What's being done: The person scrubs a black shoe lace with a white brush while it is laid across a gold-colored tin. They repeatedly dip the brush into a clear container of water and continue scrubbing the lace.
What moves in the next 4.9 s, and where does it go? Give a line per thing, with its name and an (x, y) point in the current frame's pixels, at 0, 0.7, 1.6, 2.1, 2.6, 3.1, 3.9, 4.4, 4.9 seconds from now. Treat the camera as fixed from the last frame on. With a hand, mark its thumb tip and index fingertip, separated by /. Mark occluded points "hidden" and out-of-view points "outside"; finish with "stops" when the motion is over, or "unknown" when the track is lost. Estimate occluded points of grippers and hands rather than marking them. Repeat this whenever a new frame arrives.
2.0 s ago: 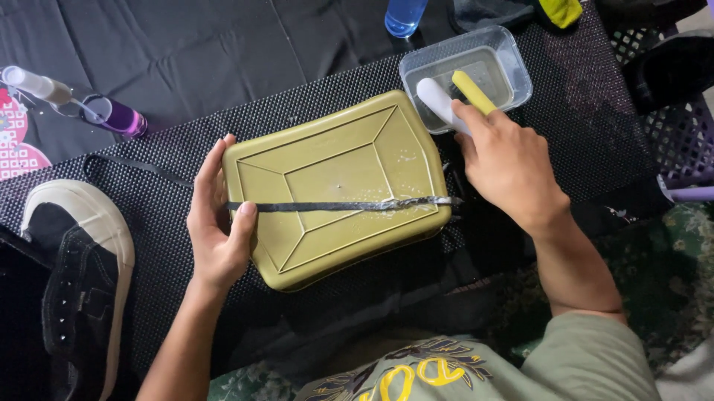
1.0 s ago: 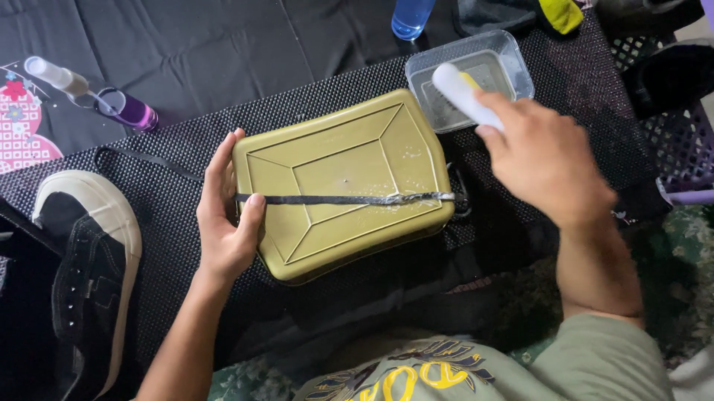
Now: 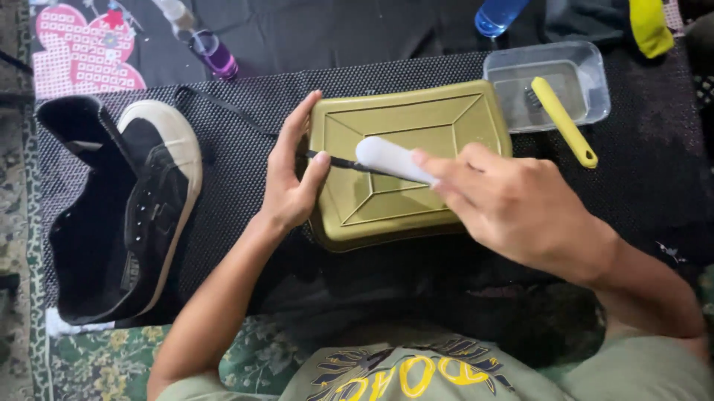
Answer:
white scrub brush: (422, 168) (508, 187) (420, 166) (464, 179) (483, 191) (432, 182) (484, 189) (420, 179) (404, 168)
right hand: (444, 187)/(417, 149) (539, 205)/(514, 170) (453, 190)/(415, 146) (502, 205)/(465, 162) (519, 218)/(485, 175) (470, 208)/(427, 170) (514, 216)/(483, 174) (462, 206)/(413, 161) (439, 191)/(396, 152)

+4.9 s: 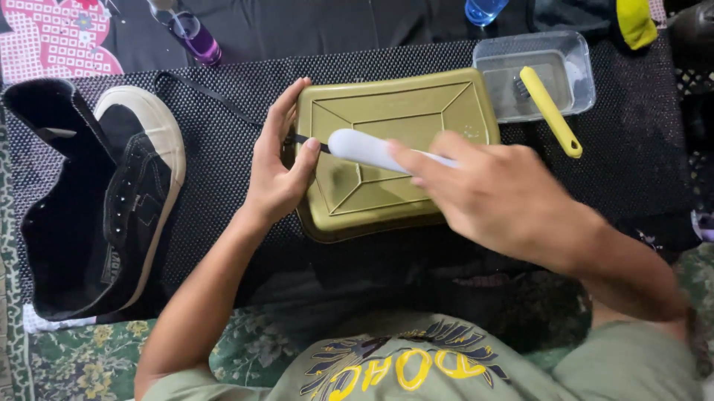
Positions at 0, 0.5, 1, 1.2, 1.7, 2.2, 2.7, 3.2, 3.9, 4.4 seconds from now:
white scrub brush: (396, 156) (471, 174) (453, 178) (454, 167) (479, 180) (447, 177) (393, 163) (395, 155) (385, 155) (427, 159)
black shoelace: (324, 147) (334, 149) (334, 150) (333, 150) (333, 149) (333, 152) (324, 150) (326, 148) (302, 140) (333, 152)
right hand: (430, 180)/(388, 139) (505, 197)/(469, 158) (485, 204)/(449, 164) (489, 186)/(449, 150) (510, 202)/(482, 163) (481, 204)/(447, 164) (432, 185)/(387, 147) (431, 178)/(388, 140) (416, 177)/(375, 141) (457, 188)/(426, 146)

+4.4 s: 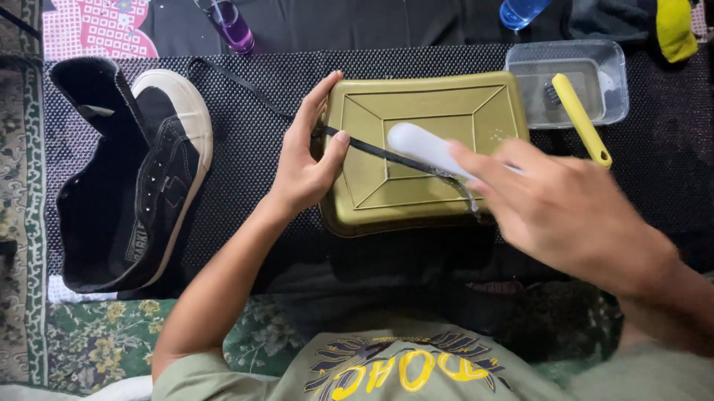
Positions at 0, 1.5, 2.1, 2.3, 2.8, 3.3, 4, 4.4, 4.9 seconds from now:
white scrub brush: (455, 157) (408, 153) (405, 151) (456, 184) (416, 160) (598, 192) (468, 179) (428, 159) (487, 177)
black shoelace: (359, 145) (329, 133) (329, 133) (359, 147) (351, 142) (359, 145) (360, 147) (354, 143) (359, 140)
right hand: (484, 188)/(456, 144) (440, 177)/(403, 138) (436, 176)/(398, 135) (504, 212)/(458, 167) (448, 185)/(412, 143) (615, 219)/(598, 183) (514, 207)/(470, 164) (461, 184)/(425, 144) (516, 200)/(488, 162)

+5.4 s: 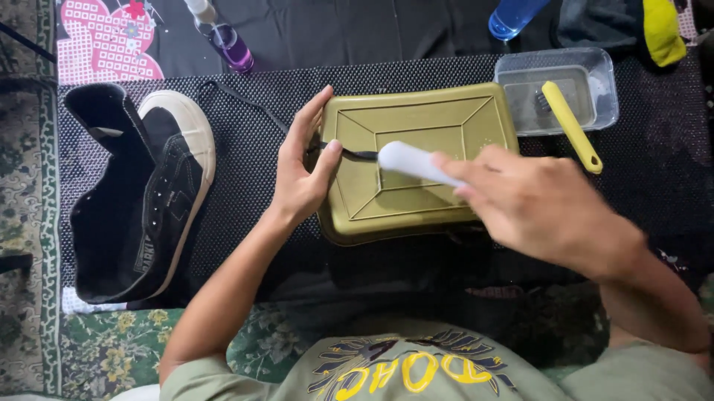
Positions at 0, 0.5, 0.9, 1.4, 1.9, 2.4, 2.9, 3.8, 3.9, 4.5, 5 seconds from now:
white scrub brush: (441, 169) (449, 176) (452, 176) (453, 176) (434, 164) (453, 159) (525, 174) (560, 108) (560, 108) (470, 157) (503, 179)
black shoelace: (351, 155) (346, 155) (336, 154) (346, 155) (348, 153) (348, 153) (349, 150) (367, 149) (366, 149) (353, 147) (354, 152)
left hand: (338, 149)/(326, 91) (335, 159)/(332, 155) (310, 167)/(313, 164) (334, 146)/(329, 94) (336, 146)/(334, 92) (335, 144)/(333, 90) (332, 142)/(334, 88) (342, 143)/(336, 84) (342, 143)/(336, 84) (341, 144)/(334, 86) (340, 149)/(336, 90)
right hand: (467, 189)/(436, 156) (473, 197)/(447, 163) (476, 198)/(452, 165) (479, 201)/(454, 166) (471, 187)/(431, 149) (489, 182)/(452, 141) (545, 201)/(519, 162) (571, 135)/(571, 100) (571, 136)/(572, 100) (499, 180)/(472, 149) (539, 203)/(505, 162)

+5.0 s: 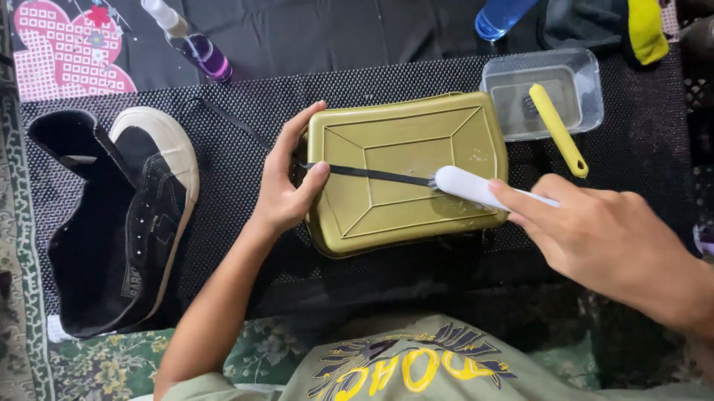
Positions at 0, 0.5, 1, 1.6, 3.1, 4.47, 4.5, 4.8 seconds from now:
white scrub brush: (495, 194) (459, 193) (501, 207) (410, 176) (481, 185) (441, 163) (440, 163) (429, 163)
blue spray bottle: (504, 16) (504, 16) (504, 16) (504, 16) (504, 16) (504, 16) outside outside
left hand: (326, 168)/(319, 106) (323, 168)/(316, 108) (325, 165)/(319, 101) (325, 163)/(314, 103) (324, 167)/(317, 105) (446, 199)/(471, 183) (443, 198)/(470, 181) (430, 199)/(457, 181)
right hand: (531, 217)/(497, 177) (501, 217)/(462, 181) (522, 227)/(502, 194) (443, 194)/(405, 161) (507, 208)/(483, 171) outside outside outside

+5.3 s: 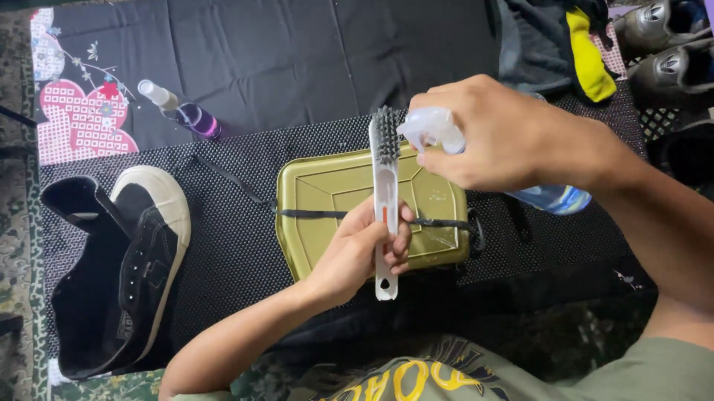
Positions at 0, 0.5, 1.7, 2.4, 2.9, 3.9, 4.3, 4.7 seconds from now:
white scrub brush: (385, 203) (387, 206) (375, 213) (413, 215) (387, 204) (429, 210) (383, 207) (436, 208)
blue spray bottle: (519, 178) (508, 183) (457, 56) (426, 79) stops
left hand: (391, 232)/(410, 217) (390, 237)/(410, 220) (379, 212)/(395, 217) (415, 255)/(401, 171) (313, 184)/(284, 135) (307, 199)/(299, 148) stops
right hand: (436, 154)/(433, 148) (426, 157)/(422, 143) (445, 6)/outside (420, 258)/(421, 233) (420, 230)/(385, 196) (465, 227)/(433, 203) (418, 226)/(381, 204) (476, 230)/(440, 198)

